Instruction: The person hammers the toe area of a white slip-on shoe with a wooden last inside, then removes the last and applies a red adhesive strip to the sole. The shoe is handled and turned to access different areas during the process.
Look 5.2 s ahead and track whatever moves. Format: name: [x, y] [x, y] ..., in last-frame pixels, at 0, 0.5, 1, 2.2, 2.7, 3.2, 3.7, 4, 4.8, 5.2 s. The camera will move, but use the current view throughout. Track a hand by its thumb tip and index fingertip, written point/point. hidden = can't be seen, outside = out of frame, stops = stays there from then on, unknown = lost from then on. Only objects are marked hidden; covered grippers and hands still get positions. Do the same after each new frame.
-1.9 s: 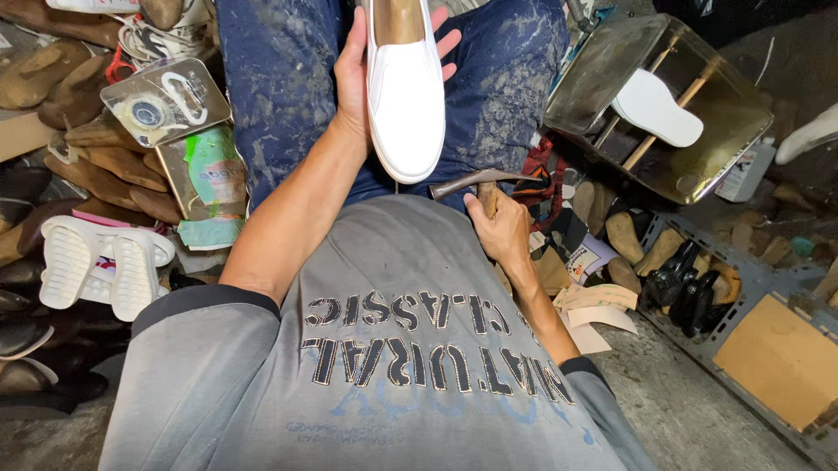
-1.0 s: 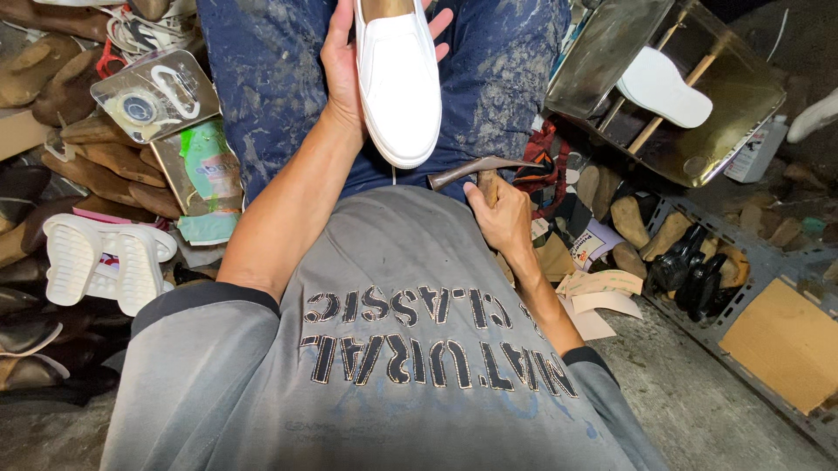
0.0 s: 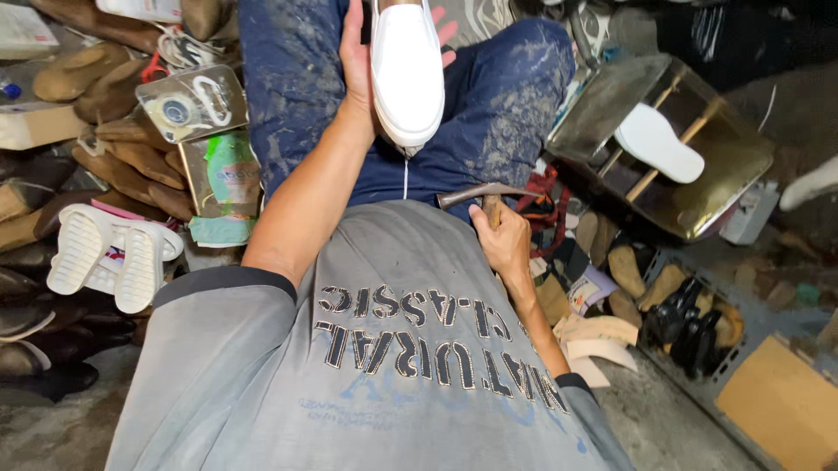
white slip-on shoe with wooden last: [406, 68] [406, 72] [404, 72] outside hidden hidden hidden hidden hidden hidden
white rubber sole: [659, 144] [659, 144] [659, 144] [659, 144] [659, 144] [659, 144] [659, 144] [659, 144] [678, 148] [613, 161]
left hand: [354, 12]/outside [355, 28]/[428, 14] [353, 28]/[422, 15] [330, 188]/[280, 113] [341, 185]/[332, 132] [400, 184]/[422, 159] [450, 241]/[475, 225] [391, 148]/[397, 119] [299, 54]/[293, 14] [543, 152]/[546, 50]
right hand: [476, 213]/[499, 236] [476, 215]/[500, 238] [474, 215]/[498, 237] outside unknown

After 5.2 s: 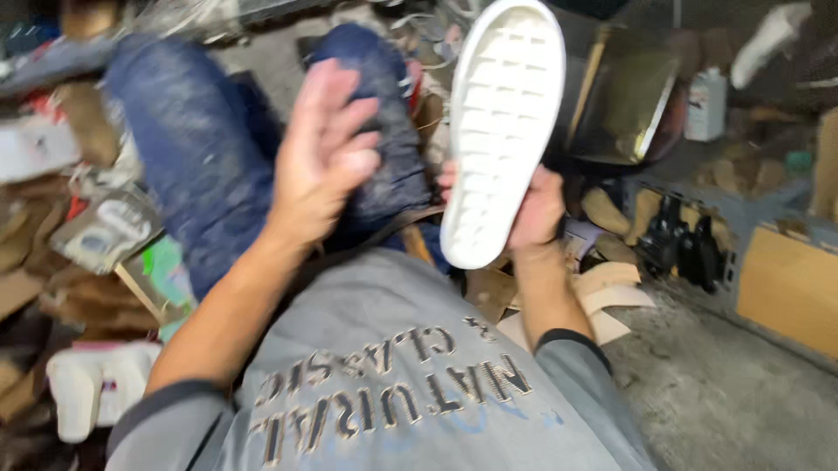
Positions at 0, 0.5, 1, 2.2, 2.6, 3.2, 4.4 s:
white rubber sole: [500, 131] [331, 180] [329, 223] [182, 194] [185, 193] [240, 197] [199, 201]
red strip: outside outside outside outside outside [235, 200] [214, 149]
left hand: [358, 172]/[321, 77] [259, 189]/[232, 142] [224, 215]/[245, 183] outside/[92, 98] outside/[78, 117] [15, 257]/[125, 164] outside/[70, 186]
right hand: [524, 172]/[465, 150] [298, 164]/[297, 133] [313, 201]/[292, 171] unknown

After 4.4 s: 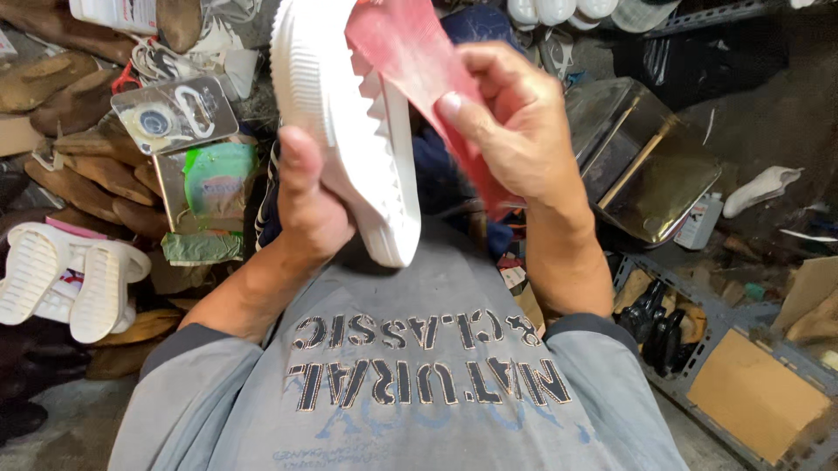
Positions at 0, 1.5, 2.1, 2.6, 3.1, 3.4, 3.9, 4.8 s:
white rubber sole: [351, 124] [329, 97] [321, 92] [230, 108] [221, 109] [253, 94] [321, 103] [280, 120]
red strip: [426, 85] [335, 61] [312, 82] [145, 122] [103, 133] [140, 107] [270, 82] [289, 92]
red strip: [508, 90] [508, 90] [508, 90] [508, 90] [520, 72] [532, 81] [539, 111] [506, 133]
left hand: [289, 140]/[364, 67] [237, 68]/outside [250, 43]/[322, 19] [190, 55]/outside [207, 96]/outside [233, 88]/outside [271, 88]/[342, 18] [190, 100]/[254, 32]
right hand: [441, 106]/[441, 71] [448, 141]/[468, 55] outside [585, 121]/[586, 120] [511, 85]/[511, 81] [536, 85]/[540, 89] [550, 168]/[565, 129] [523, 205]/[545, 194]

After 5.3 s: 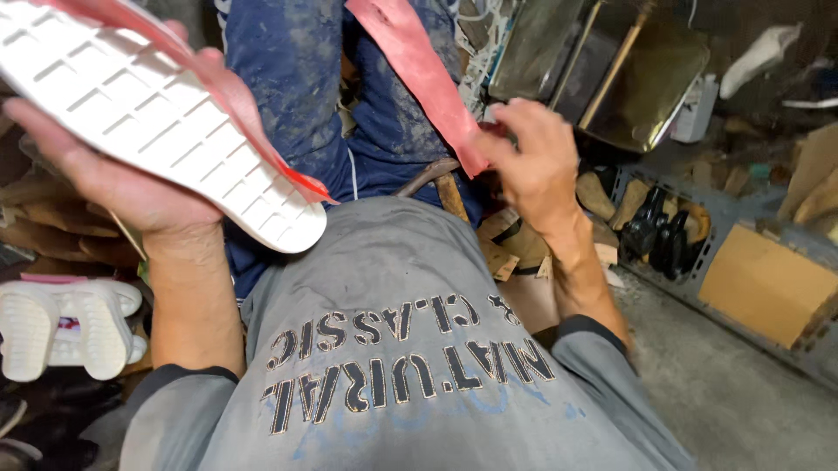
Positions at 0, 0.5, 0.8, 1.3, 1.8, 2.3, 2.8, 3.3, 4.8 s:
white rubber sole: [157, 118] [166, 134] [179, 124] [185, 136] [165, 133] [178, 132] [212, 124] [205, 144] [223, 137]
red strip: [225, 94] [235, 114] [244, 102] [249, 103] [233, 105] [243, 103] [263, 75] [232, 41] [267, 19]
red strip: [422, 76] [403, 73] [378, 32] [441, 85] [432, 81] [410, 65] [387, 114] [275, 139] [257, 118]
left hand: [19, 115]/[110, 21] [24, 114]/[122, 36] [41, 126]/[98, 37] [33, 120]/[121, 35] [15, 127]/[136, 42] [27, 134]/[127, 34] [104, 152]/[172, 55] [168, 188]/[230, 87] [159, 125]/[261, 60]
right hand: [480, 147]/[474, 137] [444, 70]/[444, 38] [393, 44]/[397, 23] [440, 67]/[437, 52] [420, 67]/[429, 2] [409, 30]/[418, 2] [388, 129]/[386, 97] [269, 146]/[248, 122] [245, 166]/[234, 145]

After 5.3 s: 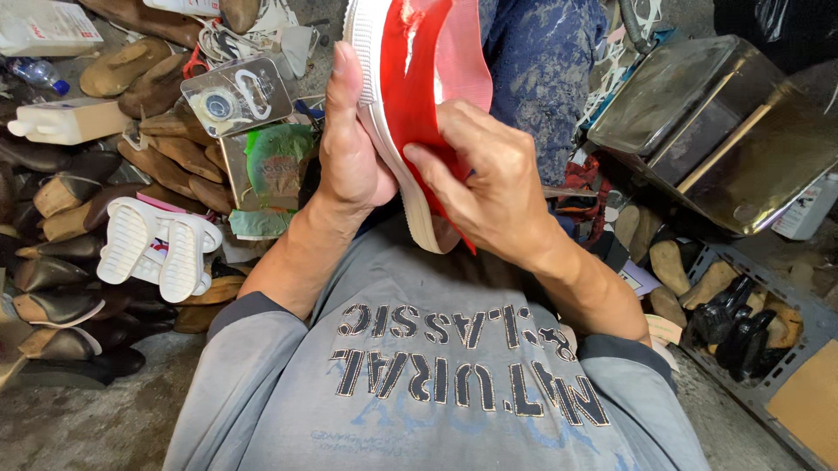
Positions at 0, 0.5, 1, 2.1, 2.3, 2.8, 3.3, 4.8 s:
white rubber sole: [386, 124] [380, 133] [376, 144] [381, 157] stops
red strip: [469, 59] [439, 76] [431, 97] [434, 118] [439, 126] [445, 131] [443, 131] [443, 120]
red strip: [416, 105] [403, 120] [398, 132] [404, 149] [404, 152] [408, 153] [407, 154] [410, 143]
left hand: [339, 58]/[416, 28] [323, 51]/[401, 26] [317, 64]/[377, 46] [324, 80]/[380, 65] [322, 82]/[382, 70] [330, 83]/[392, 69] [328, 84]/[387, 66] [324, 93]/[384, 54]
right hand: [410, 149]/[422, 148] [428, 184]/[426, 132] [421, 210]/[420, 140] [420, 243]/[431, 166] [428, 233]/[437, 169] [438, 235]/[437, 179] [440, 238]/[435, 181] [415, 214]/[447, 144]

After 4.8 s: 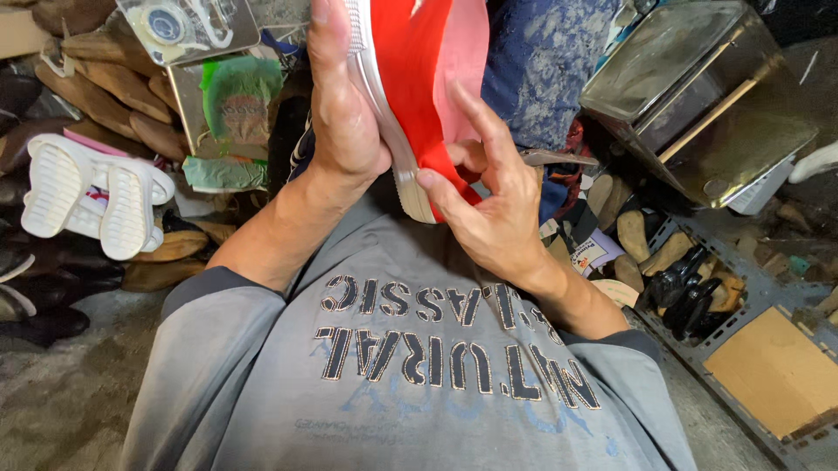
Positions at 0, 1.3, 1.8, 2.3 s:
white rubber sole: [393, 107] [437, 52] [457, 48] [497, 53]
red strip: [465, 65] [504, 80] [513, 48] [560, 72]
red strip: [416, 92] [429, 88] [434, 97] [435, 52]
left hand: [317, 13]/outside outside outside [423, 75]/outside
right hand: [417, 179]/[462, 96] outside/[528, 13] [482, 78]/outside [561, 13]/outside

